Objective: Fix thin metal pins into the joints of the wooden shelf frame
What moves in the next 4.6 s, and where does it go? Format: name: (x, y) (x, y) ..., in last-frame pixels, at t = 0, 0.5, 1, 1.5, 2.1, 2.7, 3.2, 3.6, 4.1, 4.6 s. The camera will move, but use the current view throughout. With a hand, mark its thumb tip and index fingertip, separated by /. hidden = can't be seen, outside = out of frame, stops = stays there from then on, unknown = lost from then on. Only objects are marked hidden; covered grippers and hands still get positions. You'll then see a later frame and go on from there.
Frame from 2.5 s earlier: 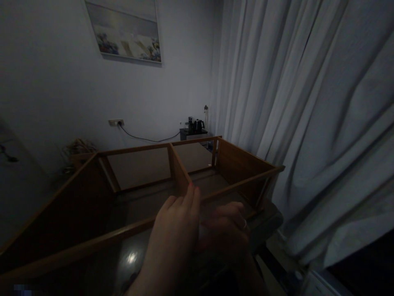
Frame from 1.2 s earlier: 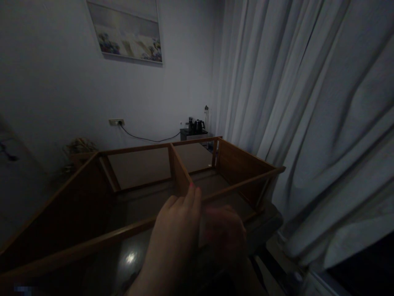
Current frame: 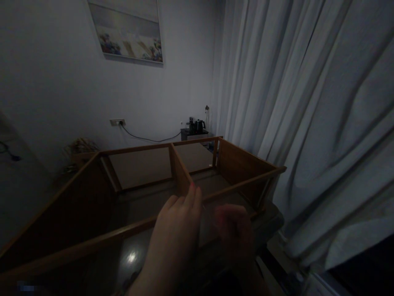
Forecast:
L-shaped metal hex key: (208, 212) (209, 213) hidden hidden hidden (208, 215) (210, 220) (208, 216) (204, 210) (206, 212)
right hand: (218, 217)/(216, 213) (219, 224)/(220, 228) (216, 218)/(215, 236) (211, 234)/(205, 227) (222, 214)/(216, 210) (217, 219)/(219, 236) (210, 224)/(212, 217) (208, 229)/(210, 234) (215, 222)/(207, 220) (214, 228)/(209, 222)

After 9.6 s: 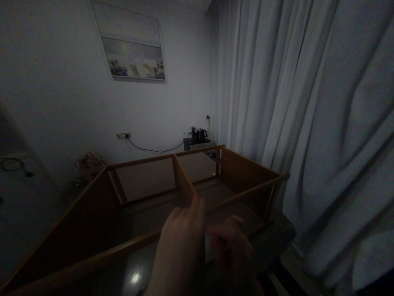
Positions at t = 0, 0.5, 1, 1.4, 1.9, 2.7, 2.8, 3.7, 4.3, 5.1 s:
L-shaped metal hex key: hidden (217, 234) (208, 230) hidden hidden hidden hidden hidden hidden hidden
left hand: (187, 221)/(202, 203) (187, 222)/(202, 202) (187, 220)/(201, 202) (194, 219)/(202, 201) (190, 221)/(202, 202) (195, 219)/(203, 205) (196, 218)/(203, 205) (195, 243)/(197, 236) (192, 228)/(196, 222) (195, 223)/(196, 221)
right hand: (216, 231)/(209, 236) (227, 234)/(224, 228) (214, 233)/(208, 237) (244, 248)/(231, 243) (253, 224)/(242, 233) (221, 219)/(214, 216) (219, 220)/(211, 216) (215, 221)/(208, 219) (213, 219)/(207, 217) (213, 217)/(209, 218)

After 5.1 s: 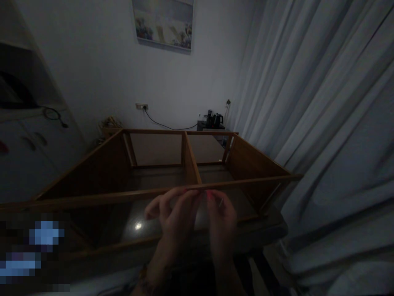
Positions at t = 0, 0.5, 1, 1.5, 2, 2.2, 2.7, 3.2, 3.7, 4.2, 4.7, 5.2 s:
left hand: (191, 195)/(193, 193) (188, 195)/(191, 192) (194, 192)/(192, 192) (191, 197)/(192, 194) (182, 205)/(179, 204) (187, 197)/(176, 183) (193, 196)/(205, 176) (194, 190)/(207, 181) (193, 189)/(206, 184) (192, 188)/(206, 184) (196, 188)/(206, 185) (197, 189)/(201, 186)
right hand: (209, 194)/(205, 195) (209, 197)/(202, 194) (208, 194)/(202, 195) (201, 197)/(200, 191) (196, 191)/(193, 188) (197, 190)/(196, 187) (199, 190)/(201, 186) (200, 190)/(205, 185) (208, 193)/(211, 192) (204, 192)/(209, 194) (238, 212)/(228, 197) (224, 205)/(216, 214)

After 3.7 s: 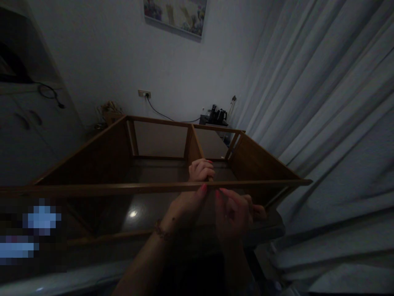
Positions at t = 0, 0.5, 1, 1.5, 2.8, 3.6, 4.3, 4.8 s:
L-shaped metal hex key: hidden hidden hidden (234, 201) (216, 193) stops
right hand: (219, 192)/(222, 191) (213, 190)/(217, 192) (252, 214)/(240, 198) (236, 206)/(225, 214) (214, 196)/(211, 202) (215, 193)/(219, 201) (213, 192)/(217, 208) (215, 189)/(196, 216)

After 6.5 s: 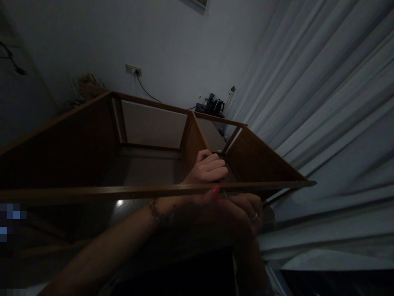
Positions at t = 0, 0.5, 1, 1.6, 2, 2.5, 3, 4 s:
L-shaped metal hex key: (225, 195) (231, 185) (233, 198) (225, 198) (225, 196) (227, 197) (228, 193) (224, 195)
right hand: (204, 206)/(207, 204) (223, 190)/(217, 189) (242, 200)/(245, 183) (220, 211)/(225, 208) (207, 210)/(205, 208) (208, 204)/(204, 198) (228, 187)/(224, 182) (214, 204)/(219, 202)

